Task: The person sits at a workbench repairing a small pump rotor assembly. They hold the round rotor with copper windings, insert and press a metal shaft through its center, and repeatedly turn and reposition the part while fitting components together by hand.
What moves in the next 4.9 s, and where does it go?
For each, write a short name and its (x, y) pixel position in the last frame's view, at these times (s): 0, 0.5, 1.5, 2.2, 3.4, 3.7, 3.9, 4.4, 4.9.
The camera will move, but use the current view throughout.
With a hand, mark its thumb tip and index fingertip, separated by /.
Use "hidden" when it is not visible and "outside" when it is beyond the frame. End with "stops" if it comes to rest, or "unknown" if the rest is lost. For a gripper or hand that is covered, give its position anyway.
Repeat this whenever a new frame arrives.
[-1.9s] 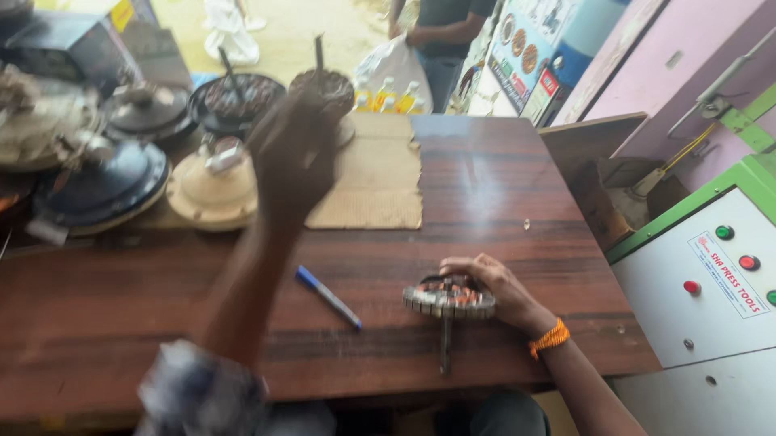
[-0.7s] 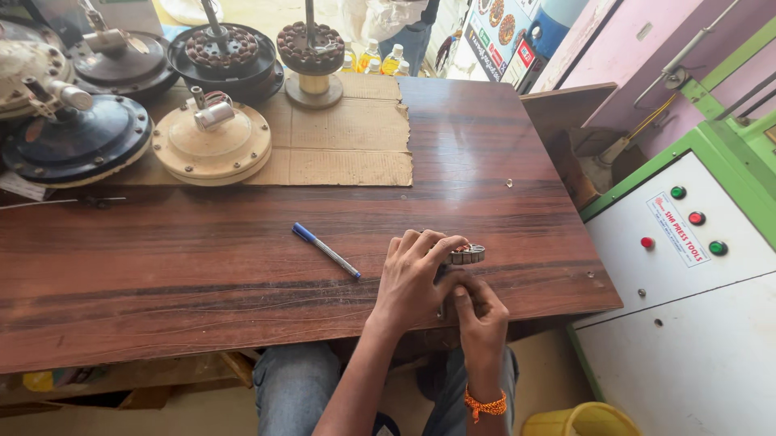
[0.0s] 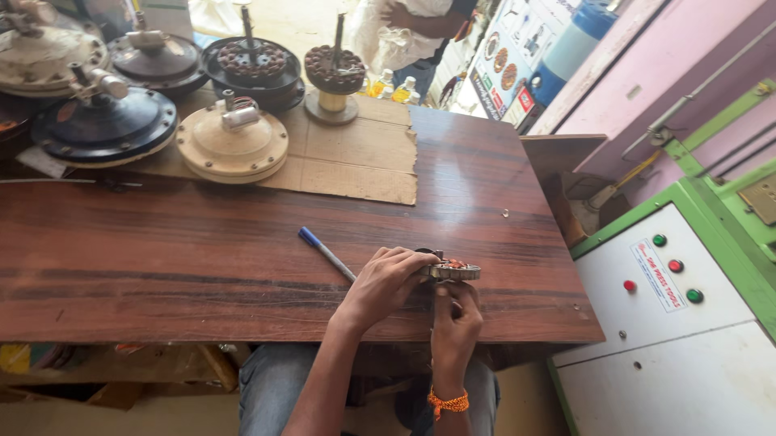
left hand: (425, 278)/(436, 257) (412, 281)/(431, 252) (426, 307)/(436, 293) (426, 301)/(443, 290) (457, 292)/(450, 289) (446, 283)/(444, 287) (450, 281)/(445, 285) (453, 293)/(446, 279) (447, 289)/(456, 266)
right hand: (442, 287)/(442, 283) (459, 310)/(454, 295) (659, 48)/(660, 61) (436, 301)/(445, 284) (472, 277)/(475, 272) (465, 252)/(461, 249) (459, 255)/(458, 258) (467, 255)/(467, 257) (472, 285)/(471, 284)

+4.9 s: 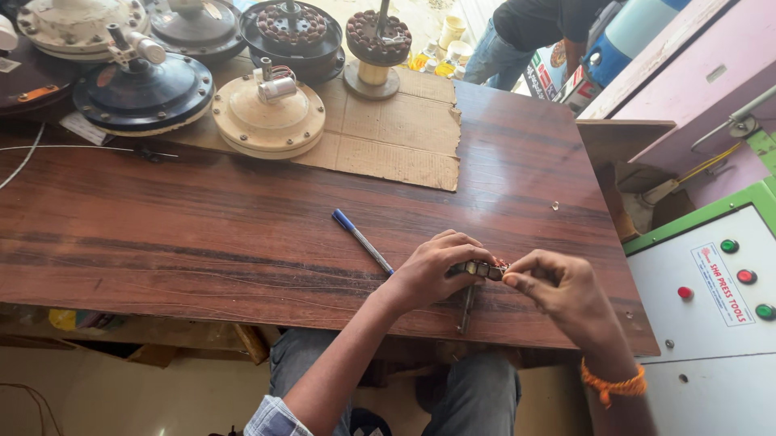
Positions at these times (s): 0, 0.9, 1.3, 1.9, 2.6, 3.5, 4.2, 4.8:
left hand: (482, 282)/(494, 259) (463, 305)/(477, 296) (469, 296)/(466, 288) (469, 281)/(462, 274) (471, 284)/(495, 260) (463, 307)/(465, 302) (469, 284)/(467, 281) (483, 284)/(498, 260)
right hand: (510, 281)/(508, 279) (480, 336)/(479, 323) (492, 287)/(499, 281) (497, 244)/(495, 243) (503, 289)/(504, 285) (493, 346)/(494, 332) (494, 246)/(489, 244) (522, 260)/(518, 260)

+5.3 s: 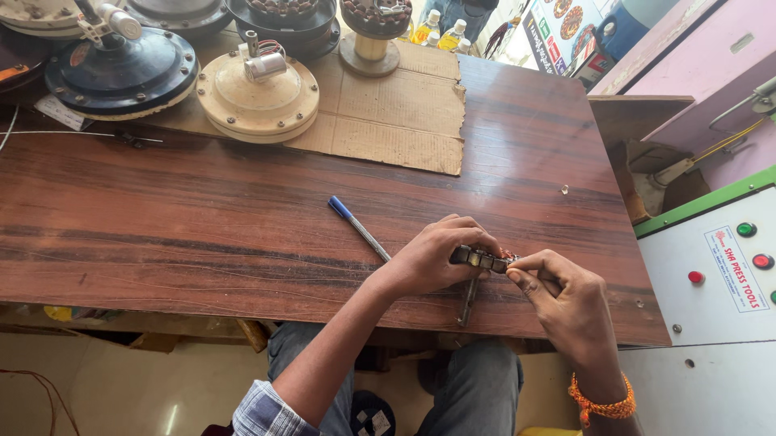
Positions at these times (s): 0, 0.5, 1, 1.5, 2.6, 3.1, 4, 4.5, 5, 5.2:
left hand: (485, 277)/(501, 252) (484, 267)/(501, 239) (466, 296)/(472, 289) (476, 272)/(473, 267) (477, 271)/(500, 245) (469, 271)/(496, 245) (473, 272)/(472, 271) (479, 255)/(475, 257) (484, 265)/(505, 219) (481, 268)/(501, 230)
right hand: (514, 274)/(514, 270) (486, 293)/(486, 287) (497, 325)/(493, 316) (499, 234)/(496, 225) (506, 280)/(507, 275) (482, 294)/(481, 285) (502, 232)/(503, 231) (512, 213)/(513, 211) (554, 226)/(549, 225) (549, 261)/(542, 256)

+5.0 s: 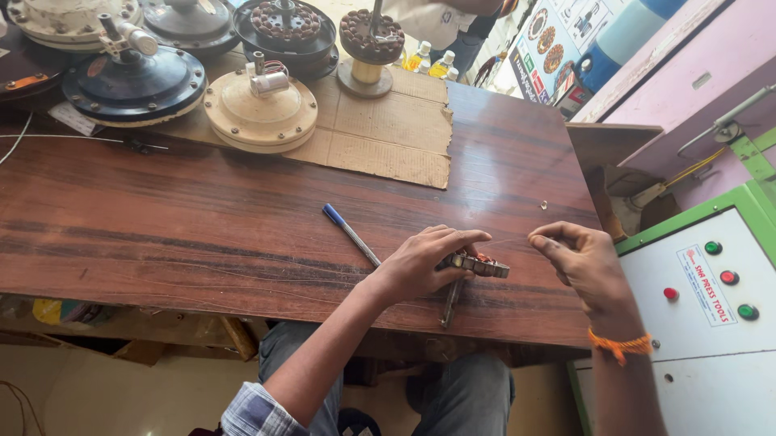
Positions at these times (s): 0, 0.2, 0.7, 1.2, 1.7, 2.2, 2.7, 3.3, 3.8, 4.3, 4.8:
left hand: (469, 276)/(488, 231) (467, 278)/(486, 242) (466, 275)/(490, 252) (468, 274)/(482, 253) (464, 276)/(481, 256) (464, 276)/(481, 254) (449, 307)/(462, 297) (458, 285)/(456, 281) (463, 267)/(466, 266) (472, 277)/(464, 259) (470, 276)/(491, 238)
right hand: (535, 241)/(531, 240) (531, 273)/(524, 268) (487, 299)/(480, 285) (495, 302)/(489, 291) (511, 293)/(502, 286) (479, 306)/(471, 294) (474, 323)/(464, 302) (486, 272)/(486, 264) (483, 235)/(480, 235) (518, 243)/(514, 241) (524, 272)/(517, 270)

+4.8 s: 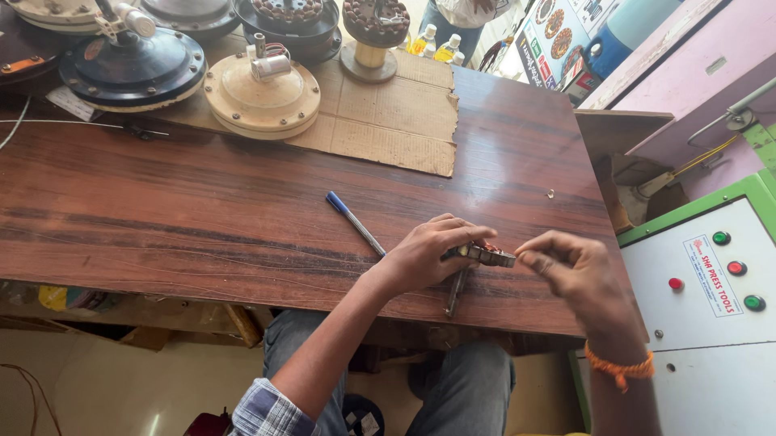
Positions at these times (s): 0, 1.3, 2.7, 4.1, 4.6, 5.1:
round rotor with copper windings and metal shaft: (477, 253) (472, 260) (454, 243) stops
left hand: (474, 265)/(496, 227) (466, 269)/(489, 250) (433, 255)/(468, 242) (458, 262)/(451, 257) (458, 259)/(460, 232) (457, 258)/(466, 231)
right hand: (529, 261)/(522, 260) (465, 290)/(465, 282) (445, 290)/(443, 275) (479, 226)/(473, 222) (486, 219)/(485, 219) (506, 234)/(502, 230)

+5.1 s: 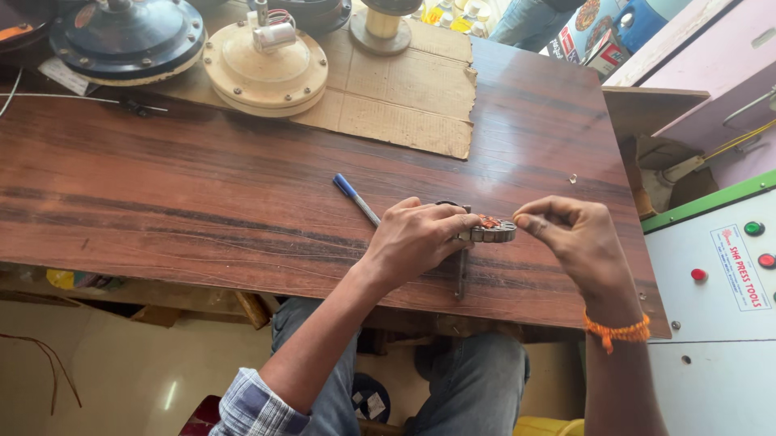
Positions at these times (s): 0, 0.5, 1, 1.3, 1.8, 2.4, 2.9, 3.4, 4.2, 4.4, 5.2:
round rotor with copper windings and metal shaft: (473, 229) (463, 232) (464, 229) (468, 226) (464, 222) (469, 224) (475, 231) (470, 232) (472, 233) (467, 224) (457, 219)
left hand: (470, 244)/(480, 217) (453, 242)/(464, 219) (434, 273)/(458, 261) (452, 280)/(465, 270) (477, 250)/(477, 250) (474, 240)/(477, 238) (479, 246)/(482, 209) (466, 245)/(492, 213) (452, 274)/(482, 254) (449, 272)/(462, 264) (459, 242)/(458, 242)
right hand: (522, 221)/(518, 216) (474, 261)/(470, 250) (455, 293)/(454, 286) (472, 312)/(473, 302) (492, 229)/(493, 221) (489, 207)/(489, 202) (512, 203)/(514, 201) (501, 248)/(501, 242) (473, 302)/(469, 296) (462, 311)/(465, 302) (473, 195)/(475, 191)

